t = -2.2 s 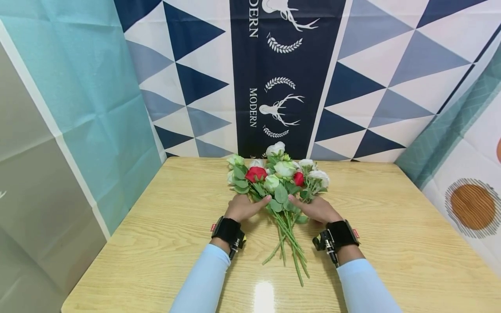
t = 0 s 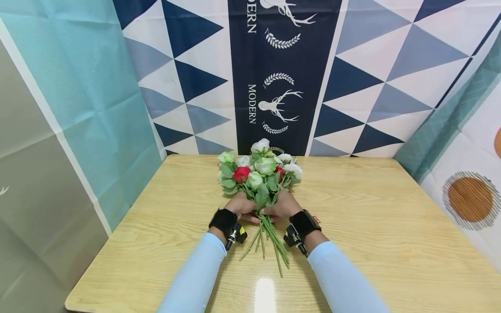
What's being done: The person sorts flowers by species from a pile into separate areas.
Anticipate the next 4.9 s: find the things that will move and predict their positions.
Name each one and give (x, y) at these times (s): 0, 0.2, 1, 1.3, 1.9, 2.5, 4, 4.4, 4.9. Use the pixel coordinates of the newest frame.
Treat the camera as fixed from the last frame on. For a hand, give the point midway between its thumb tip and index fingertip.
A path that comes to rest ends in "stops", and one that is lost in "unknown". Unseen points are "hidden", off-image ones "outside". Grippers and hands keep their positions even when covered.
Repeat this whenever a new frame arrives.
bunch of artificial flowers: (261, 188) (255, 188) (242, 187) (243, 187) (243, 186) (238, 187) (208, 186) (210, 186) (225, 176)
pale green rose: (265, 173) (260, 173) (246, 172) (246, 173) (248, 174) (244, 174) (216, 173) stops
white flower spray with bud: (289, 177) (283, 177) (269, 176) (270, 177) (269, 176) (264, 178) (237, 176) (242, 176) (253, 162)
single white rose: (260, 152) (255, 153) (244, 152) (244, 152) (244, 151) (241, 152) (213, 152) stops
left hand: (265, 205) (260, 206) (250, 202) (249, 202) (249, 202) (245, 203) (215, 200) (212, 196) (202, 182)
right hand: (274, 209) (268, 209) (254, 210) (254, 211) (265, 203) (287, 181) (308, 181) (313, 179) (314, 173)

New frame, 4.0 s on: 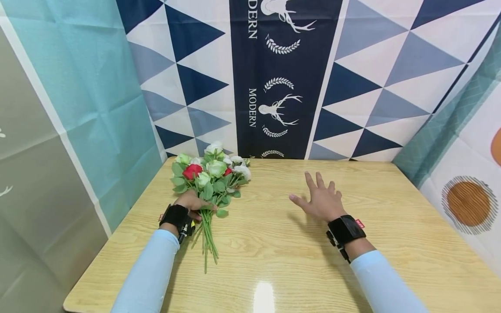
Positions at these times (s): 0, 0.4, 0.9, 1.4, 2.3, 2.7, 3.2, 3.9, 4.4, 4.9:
bunch of artificial flowers: (209, 188) (211, 187) (226, 177) stops
pale green rose: (216, 176) (217, 174) (219, 174) (219, 174) (220, 172) (218, 164) (215, 150) (228, 152) (258, 158) (272, 172)
white flower spray with bud: (237, 177) (243, 178) (254, 164) stops
left hand: (215, 202) (212, 198) (203, 184) (224, 179) (222, 180) (218, 170) (218, 146) (224, 148) (265, 156) (281, 164)
right hand: (308, 184) (312, 182) (313, 176) (304, 168) (313, 160) (313, 160) (317, 157) (303, 164) (286, 175) (286, 175)

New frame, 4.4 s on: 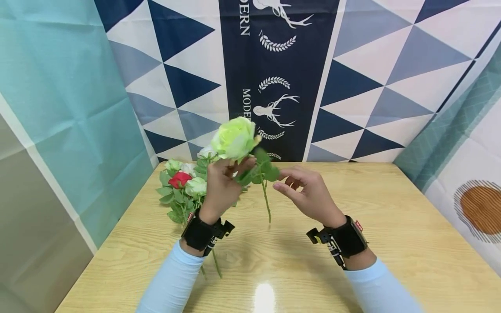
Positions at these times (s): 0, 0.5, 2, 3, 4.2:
pale green rose: (250, 165) (266, 180) (326, 141) (384, 151) (386, 189)
left hand: (258, 162) (277, 171) (268, 165) (237, 167) (227, 188)
right hand: (282, 182) (282, 183) (333, 157) (395, 166) (400, 197)

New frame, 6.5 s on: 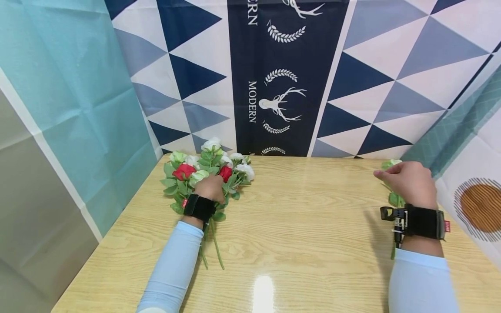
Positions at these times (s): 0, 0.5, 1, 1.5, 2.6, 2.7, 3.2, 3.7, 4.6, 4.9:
white flower spray with bud: (237, 178) (234, 176) (229, 165) (223, 150) (210, 122) (210, 122) (211, 122) (234, 130) (259, 141) (258, 142)
left hand: (229, 198) (222, 192) (224, 187) (224, 174) (221, 150) (220, 149) (226, 149) (250, 154) (275, 167) (276, 167)
right hand: (389, 175) (383, 173) (377, 172) (361, 166) (321, 164) (321, 163) (320, 164) (312, 165) (277, 188) (279, 186)

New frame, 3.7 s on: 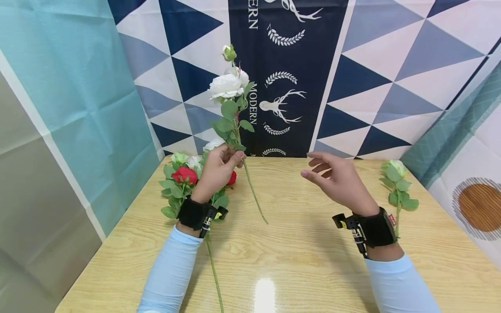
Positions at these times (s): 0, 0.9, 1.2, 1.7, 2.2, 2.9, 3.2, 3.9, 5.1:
white flower spray with bud: (235, 130) (259, 141) (259, 142) (262, 145) (283, 150) (299, 170) (303, 180) (307, 186) (308, 188)
single white rose: (211, 149) (211, 149) (211, 149) (211, 149) (211, 149) (211, 149) (211, 149) (213, 169) (217, 165)
left hand: (251, 154) (276, 166) (276, 166) (278, 169) (256, 160) (247, 163) (241, 167) (216, 181) (217, 183)
right hand: (312, 164) (277, 187) (279, 185) (285, 186) (299, 183) (319, 201) (322, 205) (327, 207) (322, 201)

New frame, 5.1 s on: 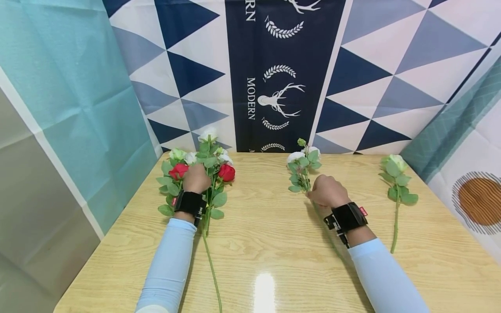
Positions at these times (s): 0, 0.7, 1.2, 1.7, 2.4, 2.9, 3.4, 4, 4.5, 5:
single white rose: (208, 161) (206, 153) (212, 144) (236, 142) (274, 157) (287, 164) (293, 169) (289, 149) (296, 147) (333, 147)
left hand: (214, 180) (211, 166) (220, 161) (244, 159) (285, 176) (295, 186) (291, 177) (295, 177) (293, 175) (262, 158)
right hand: (320, 198) (323, 191) (317, 179) (308, 171) (292, 169) (292, 173) (290, 171) (293, 170) (306, 160) (341, 152)

